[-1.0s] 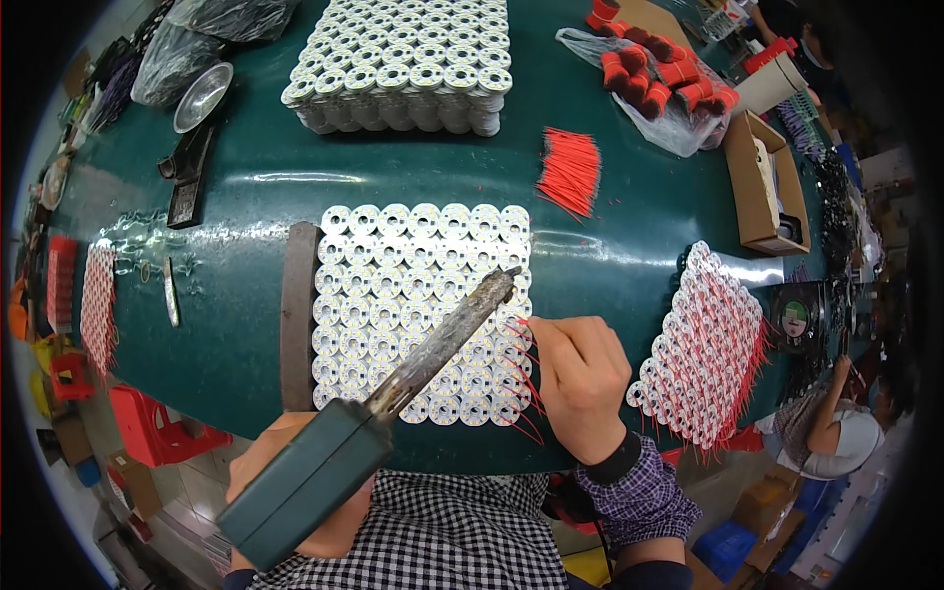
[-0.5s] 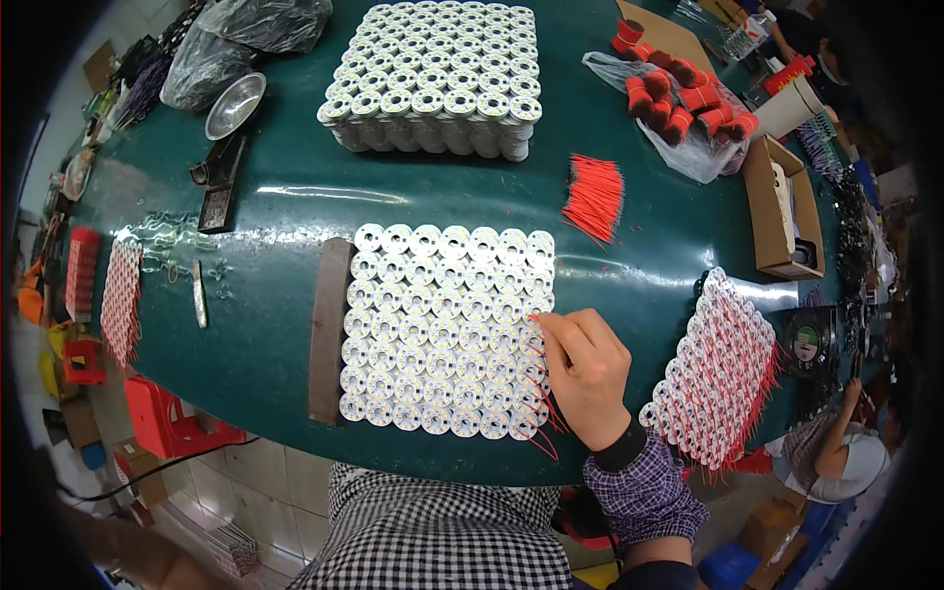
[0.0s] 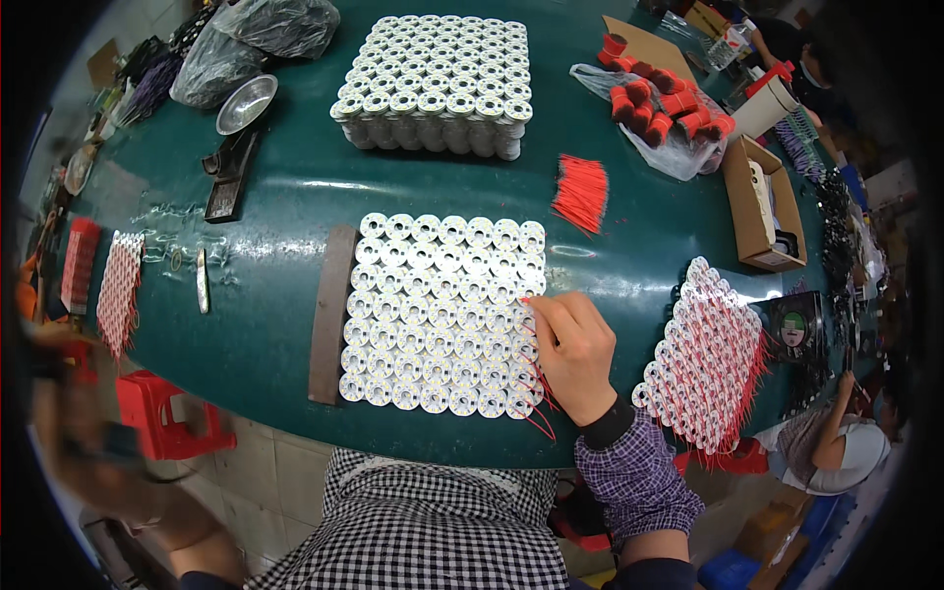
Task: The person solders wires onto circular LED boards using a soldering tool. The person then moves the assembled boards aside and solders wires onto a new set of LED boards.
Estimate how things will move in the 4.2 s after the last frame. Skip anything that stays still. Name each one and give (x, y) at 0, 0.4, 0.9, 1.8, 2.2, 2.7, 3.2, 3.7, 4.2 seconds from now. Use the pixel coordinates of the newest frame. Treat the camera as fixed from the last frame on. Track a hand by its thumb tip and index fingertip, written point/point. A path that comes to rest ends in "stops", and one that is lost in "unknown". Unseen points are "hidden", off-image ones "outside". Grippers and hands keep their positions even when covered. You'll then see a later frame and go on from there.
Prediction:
dark green soldering gun: (100, 440) (421, 345) (437, 347) (416, 314) (451, 342) (442, 344) (412, 314) (447, 324) (428, 323)
short red wire: (527, 301) (527, 303) (529, 304) (540, 300) (538, 298) (538, 296) (538, 281) stops
left hand: (155, 322)/(115, 243) (422, 390)/(412, 366) (439, 382)/(436, 365) (433, 379)/(424, 340) (457, 384)/(451, 370) (449, 392)/(443, 378) (431, 366)/(424, 344) (450, 368)/(447, 347) (439, 369)/(435, 355)
right hand: (546, 314)/(543, 305) (546, 318)/(542, 306) (549, 330)/(543, 304) (554, 319)/(551, 302) (553, 319)/(551, 301) (550, 318)/(550, 301) (553, 301)/(551, 284) stops

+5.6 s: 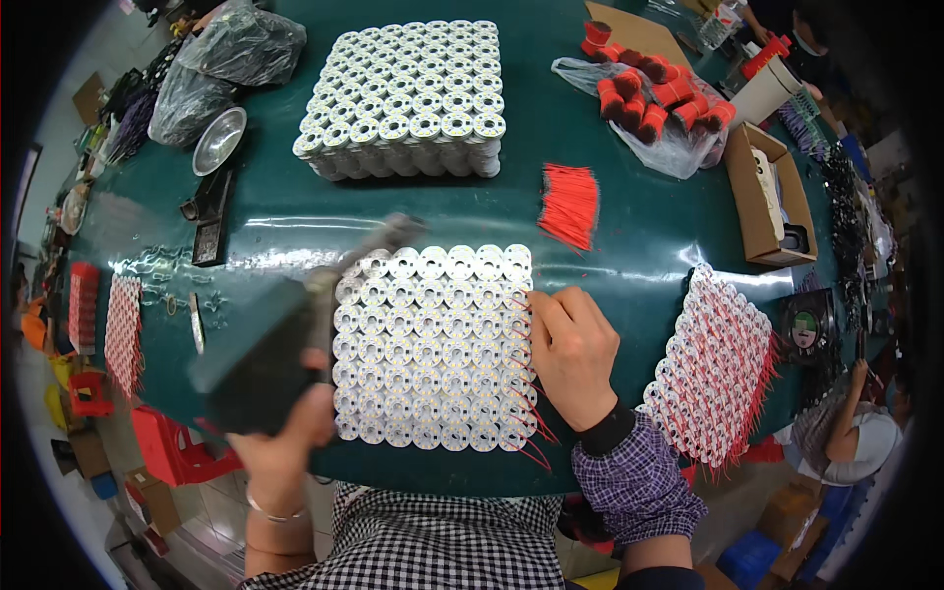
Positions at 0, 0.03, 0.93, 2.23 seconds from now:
dark green soldering gun: (280, 332) (246, 332) (446, 483) (314, 487)
left hand: (322, 394)/(296, 355) (286, 387)/(259, 341) (284, 491)/(272, 481) (317, 469)/(323, 461)
right hand: (536, 314)/(535, 300) (538, 313)/(538, 300) (425, 535)/(419, 460) (352, 574)/(333, 531)

